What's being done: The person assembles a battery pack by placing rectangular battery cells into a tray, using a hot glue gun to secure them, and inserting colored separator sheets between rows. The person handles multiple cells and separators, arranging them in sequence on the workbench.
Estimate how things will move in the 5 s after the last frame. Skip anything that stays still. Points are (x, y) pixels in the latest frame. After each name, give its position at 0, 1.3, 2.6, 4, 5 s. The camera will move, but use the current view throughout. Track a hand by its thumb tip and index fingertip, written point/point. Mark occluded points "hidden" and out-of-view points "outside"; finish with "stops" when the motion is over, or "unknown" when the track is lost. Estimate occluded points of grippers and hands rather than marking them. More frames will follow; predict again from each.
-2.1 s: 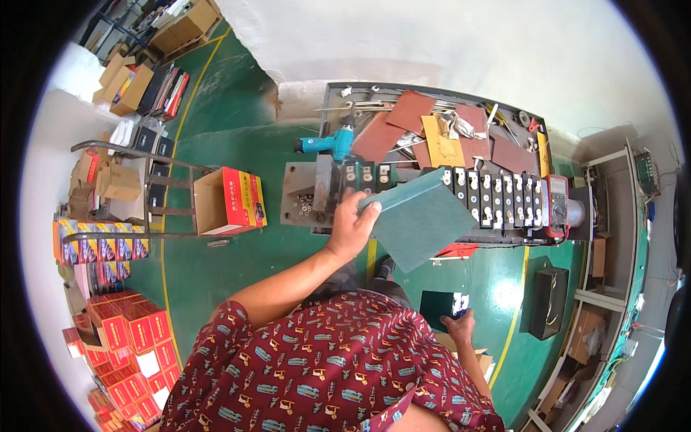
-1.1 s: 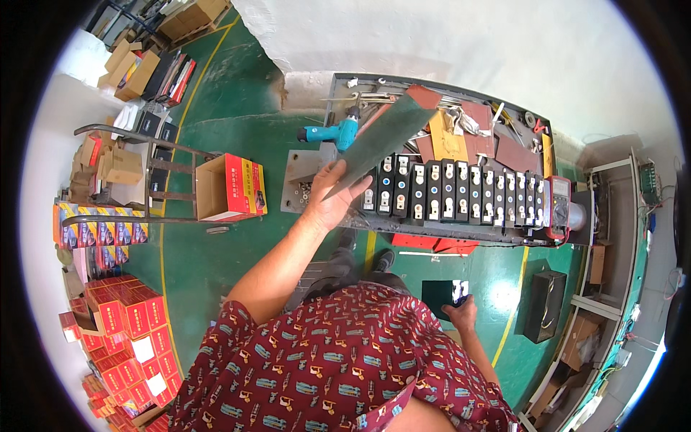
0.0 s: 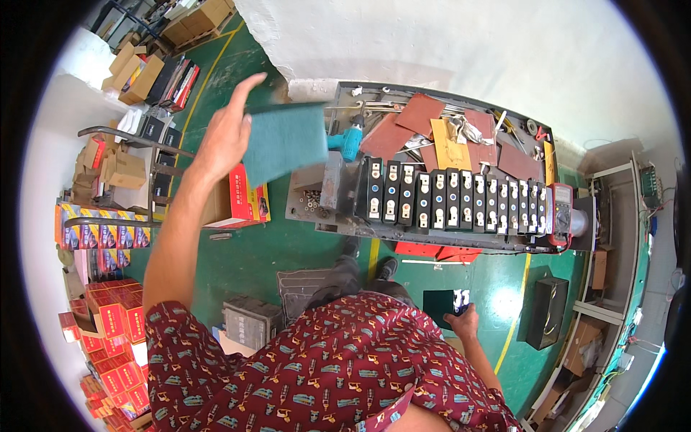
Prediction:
green folded separator sheet: (285, 143) (394, 147) (382, 144) (386, 142) (380, 145)
teal rectangular battery cell: (442, 310) (415, 305) (398, 192) (386, 179) (373, 183)
teal rectangular battery cell: (464, 298) (452, 274) hidden (442, 161) (412, 142)
left hand: (252, 116)/(266, 95) (359, 181)/(373, 151) stops
right hand: (445, 318)/(465, 310) (425, 340)/(463, 318) (431, 198)/(442, 192) (396, 188)/(434, 189) (380, 200)/(434, 181)

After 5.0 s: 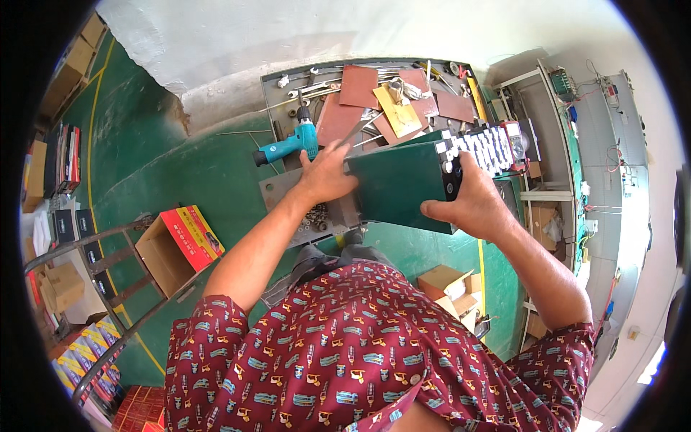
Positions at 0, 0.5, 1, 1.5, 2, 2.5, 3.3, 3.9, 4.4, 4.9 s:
green folded separator sheet: (349, 136) (350, 133) (350, 133) (348, 142) (350, 136) (326, 114) (350, 116) stops
teal rectangular battery cell: (403, 188) (404, 186) (398, 197) (388, 194) (386, 190) (384, 190) (397, 190) (393, 185) (376, 184) (365, 181)
teal rectangular battery cell: (430, 139) (431, 137) (424, 152) (407, 151) (410, 169) (409, 170) (386, 173) (380, 167) (355, 159) (357, 163)
left hand: (351, 182)/(345, 144) (352, 183)/(347, 142) (351, 181)/(343, 145) (351, 188)/(350, 146) (343, 167)/(337, 134) (310, 126)/(295, 105) (380, 158)/(381, 139) (378, 144)/(385, 137) (367, 104)/(375, 119) (361, 114)/(365, 138)
right hand: (428, 205)/(455, 169) (431, 206)/(455, 170) (424, 221)/(448, 175) (409, 212)/(434, 175) (400, 208)/(424, 181) (401, 208)/(420, 181) (423, 210)/(412, 170) (408, 200)/(396, 167) (388, 196)/(385, 163) (379, 198)/(392, 178)

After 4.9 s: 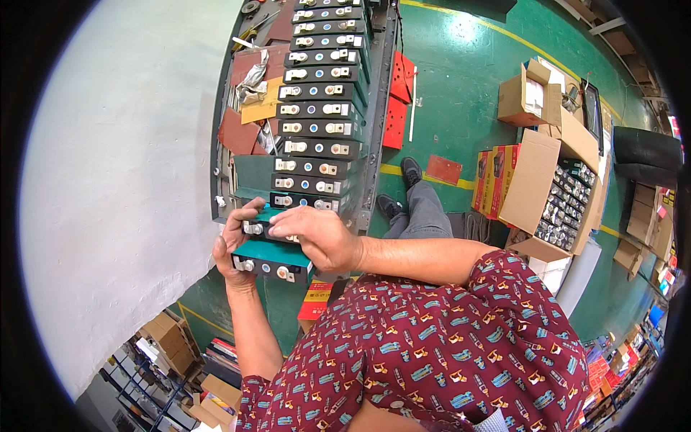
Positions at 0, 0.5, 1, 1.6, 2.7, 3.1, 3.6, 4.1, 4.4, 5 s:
teal rectangular battery cell: (269, 265) (285, 252) (285, 252) (285, 252) (285, 252) (285, 252) (302, 245) (293, 251) (290, 253) (269, 266)
teal rectangular battery cell: (272, 227) (289, 222) (291, 220) (291, 220) (304, 219) (303, 216) (302, 222) stops
left hand: (214, 242)/(251, 210) (246, 216)/(267, 178) (257, 115)/(286, 109) (274, 99)/(315, 102) (266, 148)/(310, 154) (269, 146)/(307, 153) (303, 264)/(302, 236) (271, 272)/(284, 245) (270, 273)/(282, 248) (237, 294)/(247, 271)
right hand: (303, 236)/(278, 228) (322, 221)/(306, 207) (375, 110)/(362, 107) (376, 94)/(343, 96) (361, 138)/(339, 139) (347, 153)/(331, 155) (362, 208)/(358, 201) (363, 211)/(361, 208) (363, 220)/(355, 214) (363, 222)/(355, 218)

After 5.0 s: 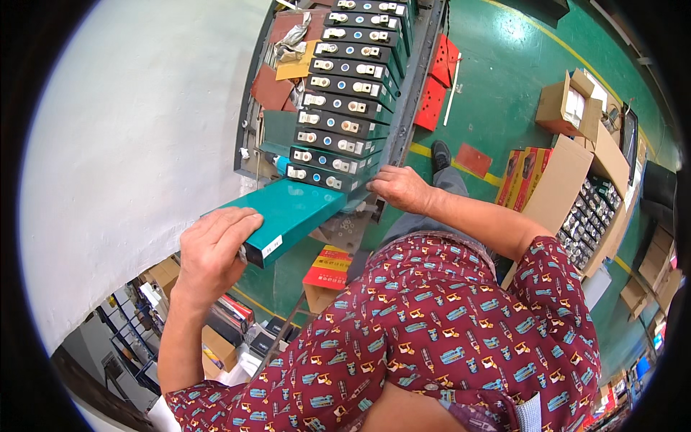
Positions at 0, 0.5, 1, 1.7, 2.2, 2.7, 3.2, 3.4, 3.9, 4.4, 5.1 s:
teal rectangular battery cell: (279, 216) (286, 216) (287, 215) (280, 225) (291, 221) (283, 220) (299, 222) (304, 219) (327, 207) (312, 196) (314, 195)
left hand: (242, 240)/(255, 217) (249, 244)/(263, 216) (245, 242)/(260, 219) (238, 251)/(255, 229) (258, 241)/(277, 217) (247, 233)/(259, 203) (268, 229)/(284, 208) (278, 227)/(292, 207) (316, 214)/(328, 190) (289, 195)/(271, 170) (294, 179)/(294, 158)
right hand: (383, 192)/(375, 187) (380, 192)/(372, 187) (385, 186)/(382, 182) (373, 202)/(362, 192) (369, 196)/(366, 198) (368, 217)/(350, 203) (371, 214)/(360, 194) (370, 210)/(364, 193) (389, 184)/(386, 173) (391, 179)/(390, 166) (337, 182)/(306, 159)

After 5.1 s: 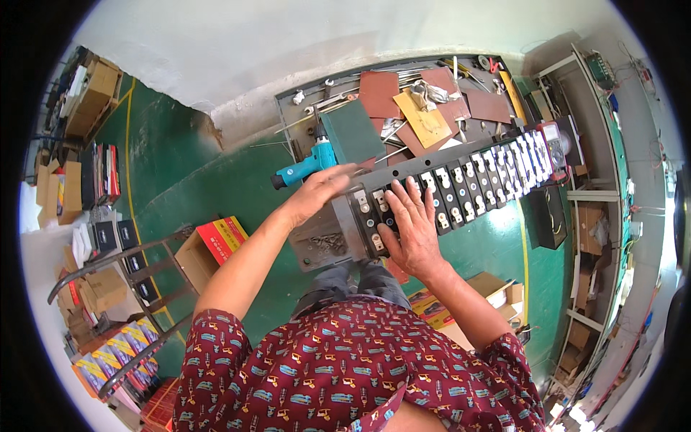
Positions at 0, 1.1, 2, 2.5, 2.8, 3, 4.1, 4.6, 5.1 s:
green folded separator sheet: (352, 133) (352, 133) (352, 133) (351, 138) (348, 141) (326, 126) (287, 230) (321, 229) (288, 232)
left hand: (353, 187)/(357, 167) (330, 125)/(331, 110) (328, 120)/(331, 112) (331, 132)/(324, 116) (323, 121)/(319, 113) (296, 128)/(292, 123) (271, 225)/(249, 204) (331, 221)/(315, 202) (319, 220)/(304, 207)
right hand: (382, 228)/(388, 193) (398, 223)/(381, 201) (402, 222)/(384, 199) (376, 239)/(381, 197) (375, 247)/(379, 195) (376, 245)/(379, 193) (371, 215)/(369, 172) (350, 165)/(342, 157) (361, 181)/(353, 165)

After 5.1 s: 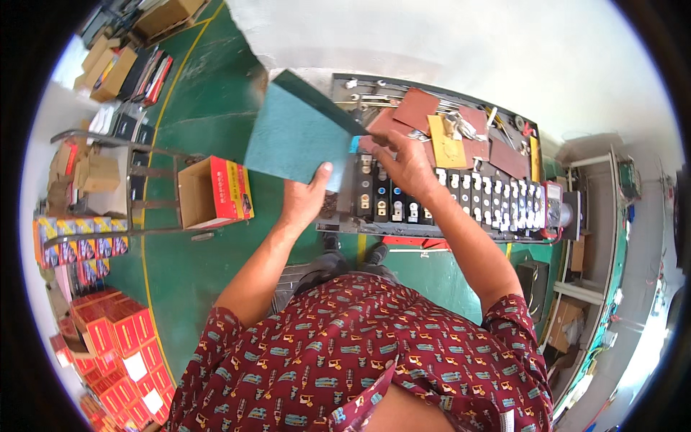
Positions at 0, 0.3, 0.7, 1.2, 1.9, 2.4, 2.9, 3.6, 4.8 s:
green folded separator sheet: (302, 132) (292, 139) (376, 107) (441, 133) (541, 198) (588, 220) (616, 228) (619, 185) (620, 193)
red multimeter with leads: (553, 207) (553, 207) (553, 207) (553, 207) (582, 265) (602, 330) (653, 318) (651, 258) (614, 243)
left hand: (324, 168)/(316, 154) (316, 162)/(309, 147) (382, 134)/(381, 127) (426, 150)/(417, 139) (528, 210)/(521, 196) (573, 230)/(569, 219) (603, 236)/(599, 231) (614, 195)/(609, 190) (613, 203)/(608, 199)
right hand: (372, 152)/(370, 138) (391, 200)/(391, 190) (456, 253)/(457, 246) (523, 250)/(530, 247) (579, 278)/(575, 266) (595, 345)/(594, 337) (651, 327)/(652, 320) (649, 269)/(646, 267) (610, 248)/(609, 244)

